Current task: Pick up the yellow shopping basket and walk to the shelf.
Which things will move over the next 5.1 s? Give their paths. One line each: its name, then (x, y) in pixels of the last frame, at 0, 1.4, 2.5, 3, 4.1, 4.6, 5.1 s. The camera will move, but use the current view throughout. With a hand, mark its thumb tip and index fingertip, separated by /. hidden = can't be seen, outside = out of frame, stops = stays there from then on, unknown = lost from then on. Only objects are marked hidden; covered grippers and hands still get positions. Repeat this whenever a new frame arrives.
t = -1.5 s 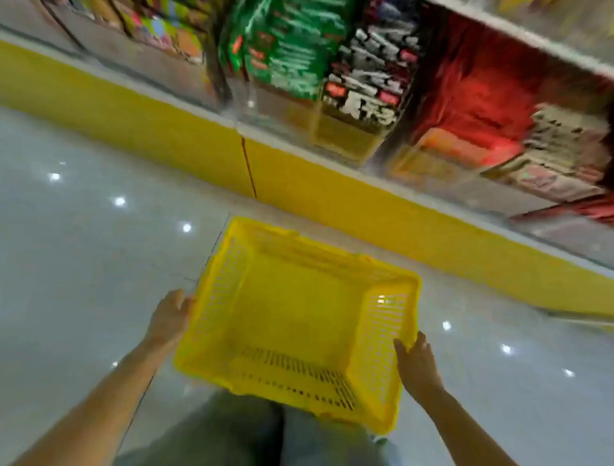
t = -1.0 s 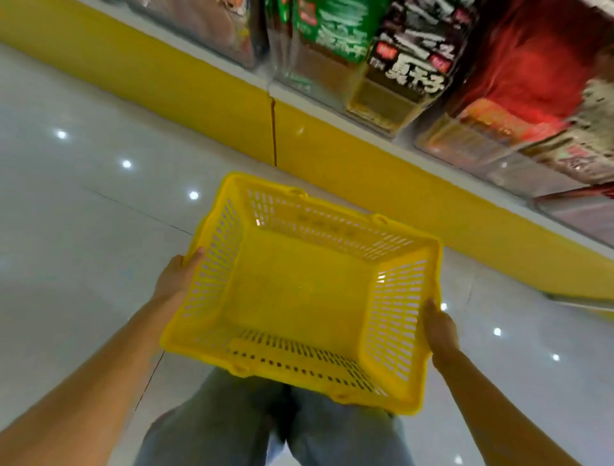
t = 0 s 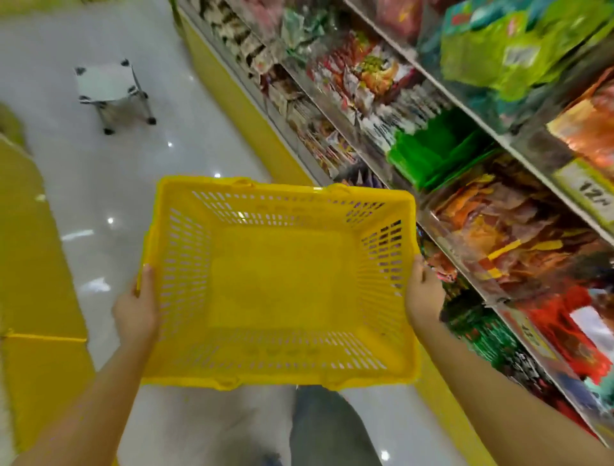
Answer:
yellow shopping basket: (282, 283) (100, 38) outside outside (138, 9) (162, 53) (168, 78)
left hand: (142, 265)/(153, 281) outside outside outside outside (135, 7)/(137, 18) (144, 35)/(144, 44)
right hand: (420, 256)/(411, 268) outside outside outside outside/(158, 10) (178, 43)/(175, 54) (184, 71)/(187, 82)

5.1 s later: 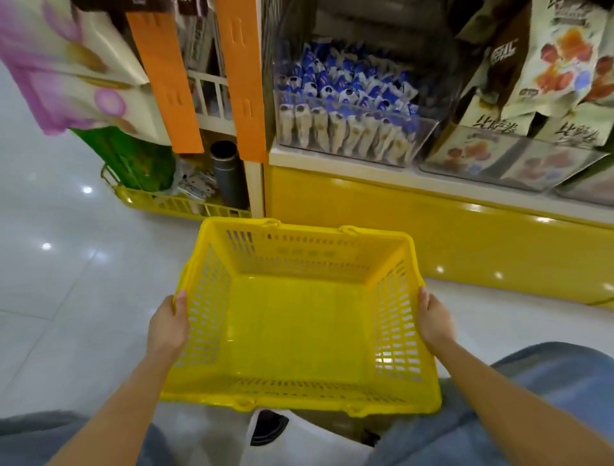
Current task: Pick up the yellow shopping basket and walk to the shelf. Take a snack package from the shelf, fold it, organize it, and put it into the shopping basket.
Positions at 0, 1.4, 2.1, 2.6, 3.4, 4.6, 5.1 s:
yellow shopping basket: (301, 322) (304, 301) stops
blue and white cookie packet: hidden (294, 94) (312, 136) (318, 202) (322, 227) (328, 228) (329, 183)
left hand: (179, 291)/(183, 308) (299, 111)/(312, 89) (286, 132)/(303, 143) (333, 204)/(324, 183) (327, 211)/(323, 208) (326, 194)/(323, 207) (301, 176)/(328, 195)
right hand: (423, 289)/(419, 300) (282, 83)/(284, 84) (337, 104)/(336, 108) (327, 186)/(324, 188) (331, 202)/(333, 205) (326, 205)/(331, 205) (341, 186)/(340, 185)

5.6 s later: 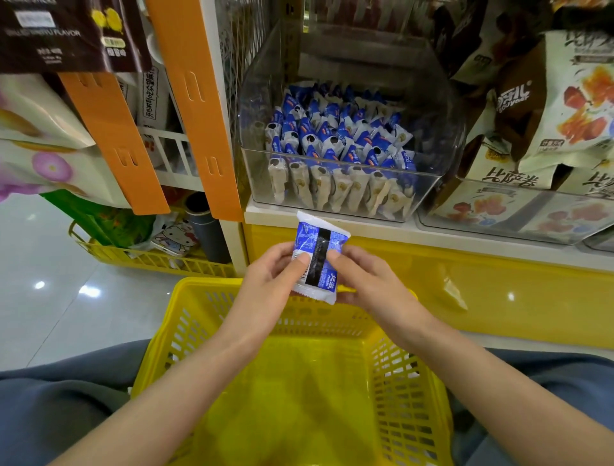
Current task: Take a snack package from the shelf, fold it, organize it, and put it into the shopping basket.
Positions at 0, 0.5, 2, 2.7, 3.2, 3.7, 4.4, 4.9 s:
blue and white cookie packet: (318, 258) (327, 261) (289, 270) (261, 277) (209, 239) (186, 212) (233, 232) (260, 231)
blue and white cookie packet: hidden hidden hidden hidden hidden (278, 100) (266, 254) (239, 249)
left hand: (307, 251)/(314, 239) (318, 274)/(314, 252) (276, 247)/(278, 253) (258, 275)/(265, 256) (214, 236)/(211, 224) (191, 210)/(197, 208) (218, 233)/(254, 224) (246, 233)/(265, 226)
right hand: (323, 254)/(316, 250) (323, 258)/(323, 259) (284, 277)/(298, 265) (270, 249)/(284, 267) (271, 125)/(293, 140) (293, 83)/(293, 80) (277, 229)/(279, 228) (267, 209)/(265, 214)

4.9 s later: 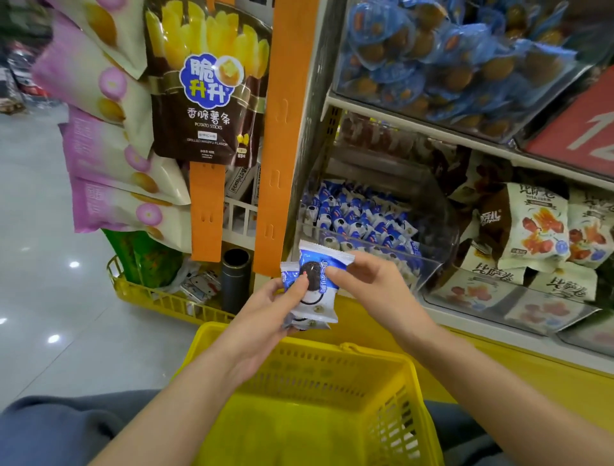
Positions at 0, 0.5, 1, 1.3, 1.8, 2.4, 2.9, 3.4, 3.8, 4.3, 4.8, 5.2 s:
blue and white cookie packet: (319, 282) (322, 206) (314, 234) (313, 237) (311, 244) stops
blue and white cookie packet: (296, 294) (283, 268) (282, 258) (285, 262) (314, 309) (331, 304) (327, 306) (323, 347) (323, 341) (324, 296) (331, 299) (336, 302)
left hand: (310, 281)/(313, 281) (279, 256)/(284, 258) (277, 244)/(279, 244) (280, 248)/(283, 250) (315, 283)/(317, 289) (336, 314)/(328, 308) (298, 286)/(308, 293) (328, 307)/(330, 313) (324, 305)/(328, 315) (310, 283)/(328, 299) (323, 301)/(328, 281) (329, 311)/(331, 288)
right hand: (325, 267)/(321, 270) (327, 191)/(336, 200) (310, 217)/(311, 220) (308, 204)/(310, 202) (319, 284)/(318, 289) (349, 286)/(351, 290) (337, 321)/(340, 308) (326, 314)/(330, 316) (328, 315)/(329, 313) (334, 311)/(335, 310) (338, 297)/(324, 295) (335, 299)/(331, 295)

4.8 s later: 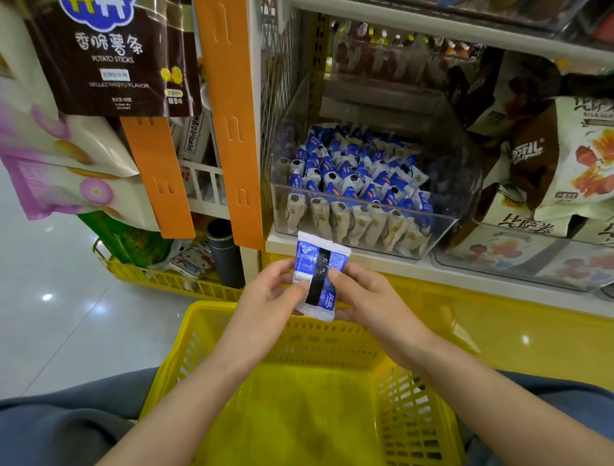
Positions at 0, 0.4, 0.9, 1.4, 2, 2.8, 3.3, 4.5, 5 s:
blue and white cookie packet: (319, 276) (324, 278) (324, 283) (319, 287) (301, 297) (317, 283) (270, 235) (282, 238) (303, 194)
blue and white cookie packet: hidden hidden hidden hidden hidden hidden hidden (306, 260) (274, 253)
left hand: (308, 278)/(312, 255) (315, 291)/(316, 263) (310, 289)/(316, 269) (304, 280)/(299, 285) (292, 267)/(303, 285) (315, 283)/(318, 274) (267, 233)/(270, 225) (274, 237)/(305, 236) (268, 236)/(277, 228)
right hand: (327, 272)/(311, 270) (323, 275)/(320, 269) (317, 282)/(321, 276) (303, 297)/(323, 287) (304, 294)/(308, 293) (336, 252)/(330, 266) (305, 182)/(315, 189) (317, 215)/(311, 208) (317, 169)/(306, 186)

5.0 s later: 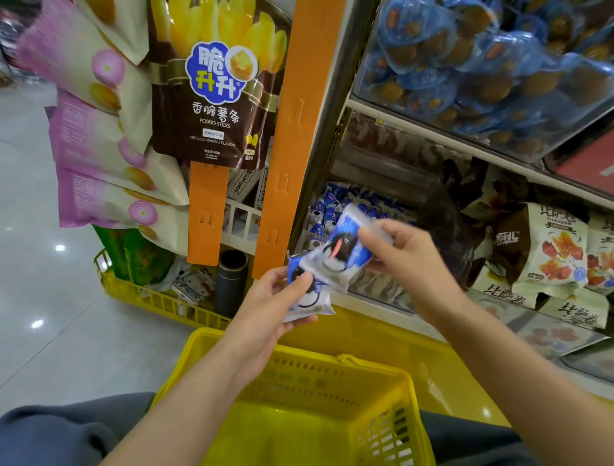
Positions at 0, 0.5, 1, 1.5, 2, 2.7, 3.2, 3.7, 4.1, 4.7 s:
blue and white cookie packet: (343, 247) (343, 227) (331, 245) (331, 250) (330, 256) stops
blue and white cookie packet: (308, 291) (295, 274) (292, 264) (302, 276) (329, 333) (333, 354) (331, 318) (322, 351) (322, 362) (318, 312)
left hand: (311, 277)/(309, 270) (290, 264)/(291, 259) (287, 253)/(286, 247) (299, 262)/(295, 256) (334, 305)/(333, 306) (334, 315)/(338, 334) (308, 303)/(316, 308) (322, 315)/(325, 327) (321, 320)/(324, 331) (311, 308)/(320, 309)
right hand: (356, 229)/(347, 241) (338, 220)/(345, 216) (327, 231)/(341, 231) (337, 213)/(332, 212) (344, 305)/(342, 307) (336, 326)/(337, 324) (343, 329)/(343, 321) (322, 329)/(323, 327) (327, 328)/(327, 332) (322, 342)/(322, 335)

